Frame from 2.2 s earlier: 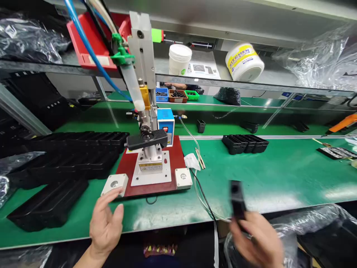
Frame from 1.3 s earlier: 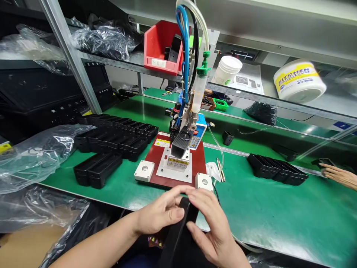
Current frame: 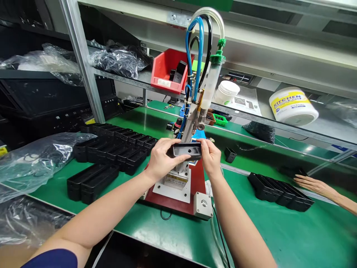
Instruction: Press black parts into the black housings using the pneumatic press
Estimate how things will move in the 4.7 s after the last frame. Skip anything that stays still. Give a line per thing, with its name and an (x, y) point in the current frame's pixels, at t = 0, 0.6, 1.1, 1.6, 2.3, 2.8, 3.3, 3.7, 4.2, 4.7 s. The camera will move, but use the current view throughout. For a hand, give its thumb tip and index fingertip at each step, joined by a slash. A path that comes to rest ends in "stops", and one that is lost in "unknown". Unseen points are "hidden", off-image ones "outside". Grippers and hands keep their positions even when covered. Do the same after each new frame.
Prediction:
black hollow housing: (187, 150) (185, 150) (185, 151) (186, 151) (186, 152) (185, 152) (188, 150) (194, 158) (197, 206) (190, 210)
black ribbed plastic part: hidden hidden hidden hidden hidden hidden hidden (193, 167) (196, 217) (188, 220)
left hand: (188, 155)/(181, 142) (176, 149)/(181, 147) (176, 150)/(178, 153) (173, 147)/(177, 146) (173, 146)/(182, 144) (174, 145)/(176, 139) (177, 144)/(178, 140) (180, 154)/(184, 147) (188, 222)/(192, 189) (181, 224)/(184, 201)
right hand: (202, 142)/(195, 142) (197, 141)/(188, 143) (198, 143)/(189, 143) (199, 143)/(189, 145) (201, 143)/(190, 143) (202, 145)/(196, 141) (207, 143)/(197, 142) (223, 156)/(208, 149) (230, 200)/(213, 184) (187, 218)/(198, 191)

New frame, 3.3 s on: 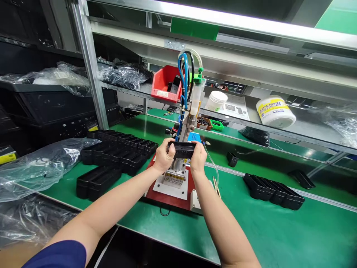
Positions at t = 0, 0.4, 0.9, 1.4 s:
black hollow housing: (184, 150) (187, 155) (189, 191) (184, 197)
black ribbed plastic part: hidden (188, 163) (190, 203) (183, 208)
left hand: (173, 144)/(175, 142) (175, 152)/(179, 146) (181, 204)/(185, 179) (177, 211)/(179, 191)
right hand: (200, 143)/(191, 143) (211, 153)/(200, 148) (215, 186)/(202, 174) (181, 202)/(190, 181)

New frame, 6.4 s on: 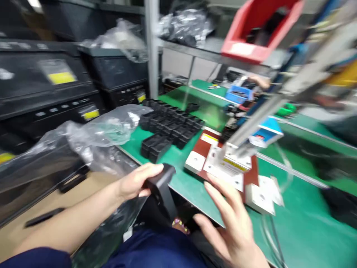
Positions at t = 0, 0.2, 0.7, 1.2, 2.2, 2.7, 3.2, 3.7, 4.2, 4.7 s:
black ribbed plastic part: (162, 190) (231, 232) (282, 191) (265, 142) (261, 143) stops
black rubber O-ring: hidden hidden (218, 193) (218, 193) (218, 193) (218, 193) (218, 193) (220, 195) (278, 182) hidden
left hand: (167, 164)/(166, 182) (242, 201)/(234, 225) (273, 200)/(270, 170) (260, 140)/(260, 131) (254, 133)/(257, 131) (175, 169)/(176, 169) (127, 130)/(123, 134) (126, 139)/(125, 138) (118, 138)/(118, 135) (132, 144)/(133, 137)
right hand: (199, 220)/(209, 192) (229, 256)/(237, 191) (313, 201)/(309, 188) (287, 143)/(281, 137) (283, 148)/(277, 144) unknown

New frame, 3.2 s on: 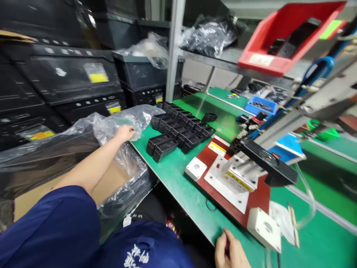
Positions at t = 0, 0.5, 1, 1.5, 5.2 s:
black rubber O-ring: (211, 204) (213, 207) (273, 204) hidden hidden
left hand: (135, 125)/(131, 129) (133, 134)/(132, 133) (126, 132)/(126, 129) (135, 139)/(137, 132) outside

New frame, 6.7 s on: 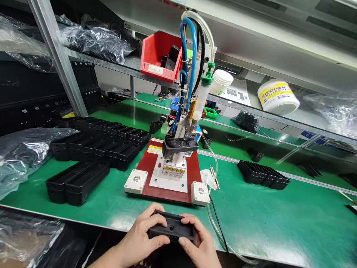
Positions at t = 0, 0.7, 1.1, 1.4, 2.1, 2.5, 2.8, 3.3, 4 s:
black hollow housing: (172, 227) (186, 179) (184, 140) (184, 141) stops
left hand: (169, 238)/(165, 230) (179, 195)/(168, 161) (182, 146)/(168, 121) (180, 145)/(173, 131) (173, 135)/(178, 134) (173, 136)/(177, 135) (174, 137)/(176, 133) (173, 137)/(177, 135) (171, 135)/(172, 137)
right hand: (181, 240)/(181, 224) (195, 191)/(200, 164) (193, 144)/(194, 129) (192, 142)/(189, 132) (200, 136)/(191, 133) (200, 136)/(190, 134) (195, 133)/(187, 134) (194, 134)/(186, 136) (199, 139)/(190, 135)

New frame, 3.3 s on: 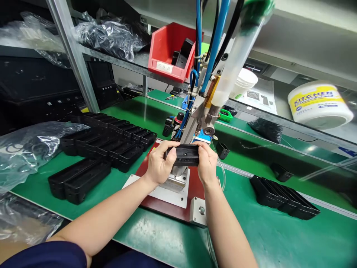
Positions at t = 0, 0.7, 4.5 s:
left hand: (174, 149)/(179, 146) (171, 146)/(174, 147) outside
right hand: (200, 147)/(191, 146) (205, 153)/(195, 146) outside/(60, 248)

